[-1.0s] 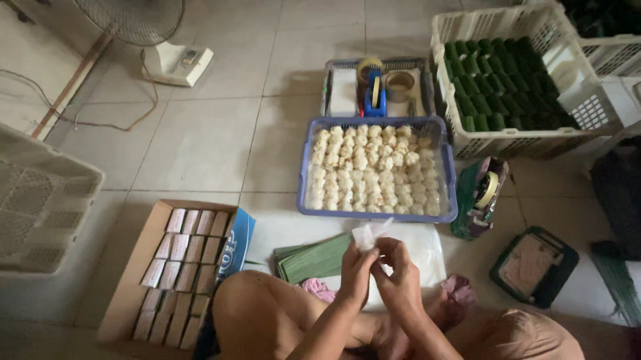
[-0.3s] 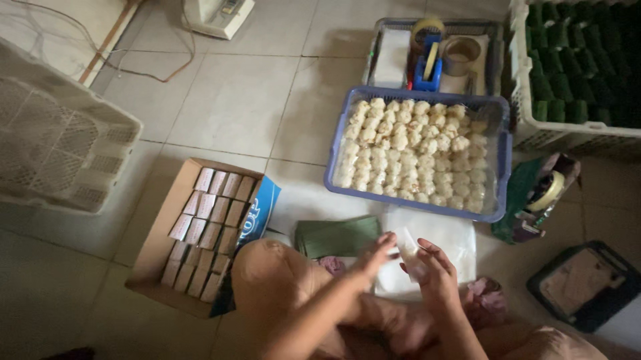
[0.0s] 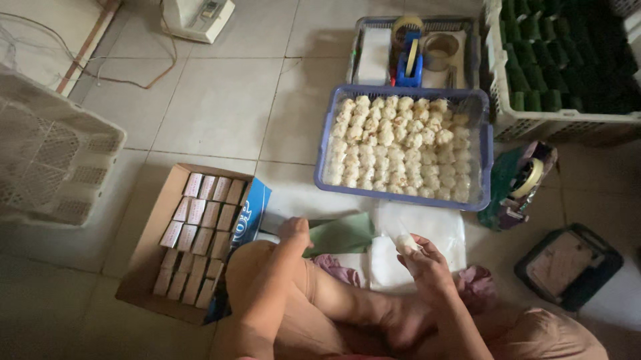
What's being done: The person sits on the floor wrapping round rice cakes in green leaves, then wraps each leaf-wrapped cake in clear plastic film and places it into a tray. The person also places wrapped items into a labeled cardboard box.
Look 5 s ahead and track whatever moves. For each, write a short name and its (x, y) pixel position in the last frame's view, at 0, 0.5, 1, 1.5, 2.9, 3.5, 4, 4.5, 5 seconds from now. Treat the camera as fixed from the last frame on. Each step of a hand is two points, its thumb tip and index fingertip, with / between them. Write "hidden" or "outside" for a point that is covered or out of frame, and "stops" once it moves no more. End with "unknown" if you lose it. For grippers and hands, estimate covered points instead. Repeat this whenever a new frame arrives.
white rice cake in clear film: (407, 245) (411, 237) (376, 244) hidden hidden hidden hidden hidden hidden
green leaf wrapper: (340, 234) (330, 236) (372, 254) (389, 229) (431, 224) (418, 221) (389, 234) (391, 235) (387, 245)
clear plastic film sheet: hidden hidden hidden hidden (394, 223) (353, 213) (381, 234) (387, 233) (380, 247)
left hand: (313, 245)/(303, 228) (326, 227)/(319, 218) (351, 219)/(387, 221) (391, 236)/(386, 218) (391, 216)/(373, 215) (345, 203)/(341, 202) (371, 229)/(371, 228) (399, 239)/(392, 222) (388, 245)/(384, 233)
right hand: (412, 247)/(410, 238) (414, 241)/(411, 226) (389, 253)/(387, 235) (398, 240)/(418, 217) (427, 223)/(437, 214) (414, 218)/(424, 210) (394, 235)/(402, 230) (406, 237)/(405, 232) (559, 254)/(564, 258)

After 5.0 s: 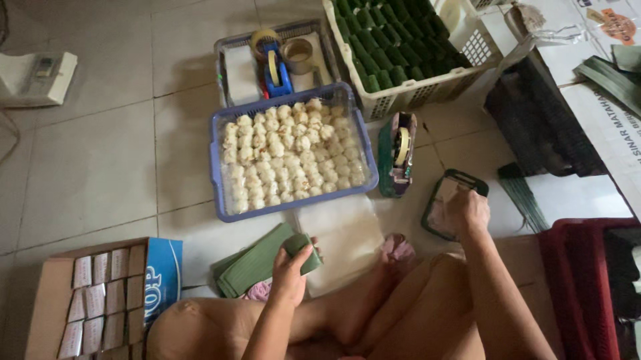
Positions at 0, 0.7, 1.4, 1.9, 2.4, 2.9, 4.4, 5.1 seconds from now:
green leaf wrapper: (301, 252) (308, 246) (309, 249) (303, 245) (287, 252) (280, 251) (327, 236) (301, 249)
clear plastic film sheet: (303, 253) (311, 246) (311, 249) (304, 246) (287, 252) (280, 251) (327, 236) (301, 249)
pale pink paper label: hidden hidden (446, 201) (413, 186) (306, 249) (284, 249) (330, 230) (305, 247)
left hand: (309, 249)/(304, 238) (316, 243)/(309, 230) (314, 245)/(307, 231) (312, 239)/(301, 225) (299, 252)/(286, 230) (295, 240)/(278, 228) (323, 244)/(318, 238) (297, 258)/(292, 253)
right hand: (447, 198)/(452, 200) (452, 199)/(459, 197) (439, 200)/(446, 201) (425, 191)/(419, 195) (315, 240)/(316, 231) (303, 262)/(299, 229) (398, 185)/(401, 185) (311, 256)/(314, 238)

